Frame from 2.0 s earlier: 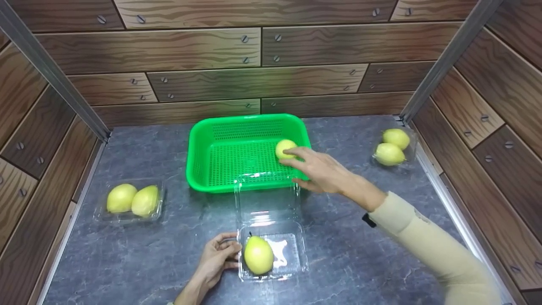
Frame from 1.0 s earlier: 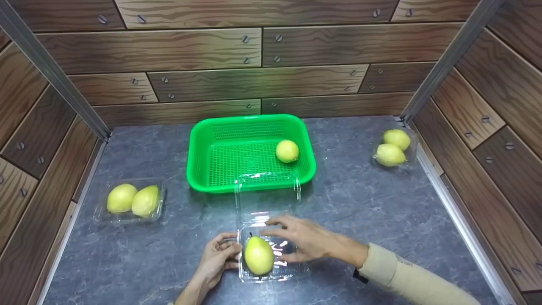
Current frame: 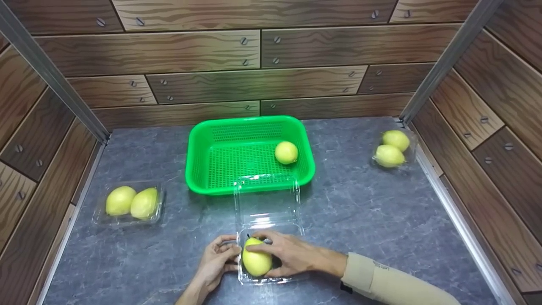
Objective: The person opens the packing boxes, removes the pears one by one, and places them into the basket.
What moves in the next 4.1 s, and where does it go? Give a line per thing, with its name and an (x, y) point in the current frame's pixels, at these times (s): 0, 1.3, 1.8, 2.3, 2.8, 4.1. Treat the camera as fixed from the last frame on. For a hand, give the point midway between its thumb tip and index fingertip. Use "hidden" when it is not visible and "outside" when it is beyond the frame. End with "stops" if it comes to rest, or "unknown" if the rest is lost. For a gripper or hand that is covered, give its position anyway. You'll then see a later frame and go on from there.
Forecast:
yellow pear with dark stem: (257, 258) (273, 247) (287, 227) (295, 194) (300, 166) (285, 161)
right hand: (264, 263) (279, 255) (292, 236) (301, 203) (304, 173) (290, 169)

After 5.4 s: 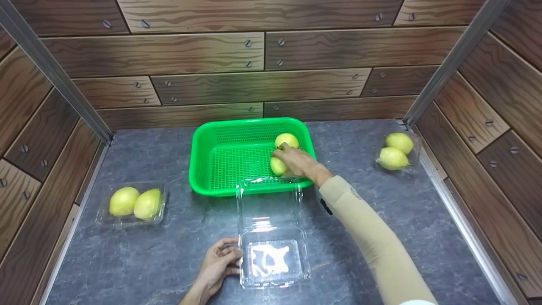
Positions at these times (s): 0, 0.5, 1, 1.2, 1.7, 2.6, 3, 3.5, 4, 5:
yellow pear with dark stem: (279, 164) (280, 164) (291, 164) stops
open clear plastic clamshell box: (272, 236) (272, 236) (272, 236) (273, 236) (273, 235) (273, 235) (275, 235) (283, 235) (298, 232) (327, 226)
left hand: (251, 247) (251, 247) (251, 248) (252, 248) (251, 248) (252, 248) (254, 248) (262, 247) (275, 246) (304, 242)
right hand: (283, 170) (283, 169) (288, 164) (295, 162) (308, 173) (310, 200) (310, 203) (317, 204) (330, 203) (357, 199)

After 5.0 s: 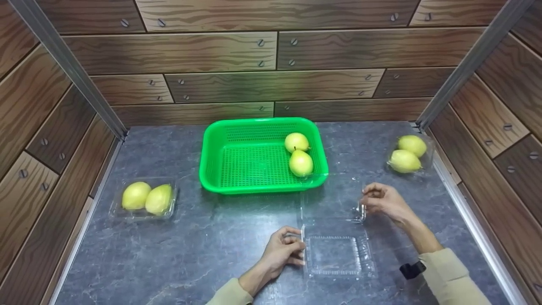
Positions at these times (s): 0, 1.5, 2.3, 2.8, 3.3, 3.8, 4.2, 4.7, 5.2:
open clear plastic clamshell box: (335, 227) (367, 221) (364, 218) (361, 212) (363, 206) (364, 202) (364, 202) (364, 197) (361, 191)
left hand: (311, 242) (343, 232) (340, 227) (340, 221) (341, 215) (342, 212) (342, 211) (334, 208) (312, 203)
right hand: (367, 201) (393, 195) (389, 195) (382, 206) (373, 231) (370, 243) (371, 244) (373, 237) (371, 229)

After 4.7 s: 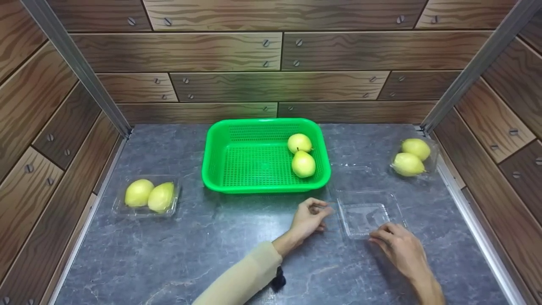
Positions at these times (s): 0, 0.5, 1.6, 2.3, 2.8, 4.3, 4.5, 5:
open clear plastic clamshell box: (366, 200) (364, 193) (355, 179) (351, 170) (348, 164) stops
left hand: (336, 210) (314, 205) (260, 193) stops
right hand: (374, 240) (373, 232) (366, 214) (362, 201) (358, 195) (400, 166) (402, 167) (404, 168)

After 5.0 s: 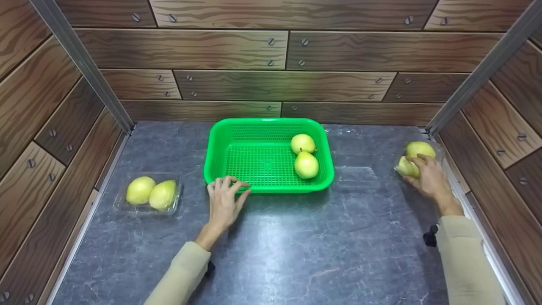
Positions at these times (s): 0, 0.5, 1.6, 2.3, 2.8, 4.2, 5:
closed clear plastic box with two pears: (418, 161) (418, 161) (420, 175) (418, 190) (414, 200) (389, 221) (365, 232)
right hand: (409, 171) (411, 172) (413, 186) (410, 202) (408, 213) (377, 234) (352, 246)

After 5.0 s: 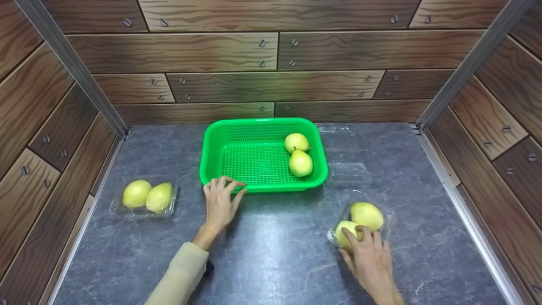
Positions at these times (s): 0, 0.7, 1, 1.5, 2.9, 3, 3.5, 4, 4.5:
closed clear plastic box with two pears: (360, 226) (357, 229) (357, 229) (358, 229) (354, 230) (353, 229) (345, 232) (335, 232) (326, 234)
left hand: (255, 191) (273, 200) (300, 218) (337, 237) (352, 248) (350, 248) (341, 243) (329, 237) (318, 234)
right hand: (348, 240) (360, 230) (369, 220) (373, 210) (370, 209) (370, 209) (365, 212) (359, 215) (351, 220)

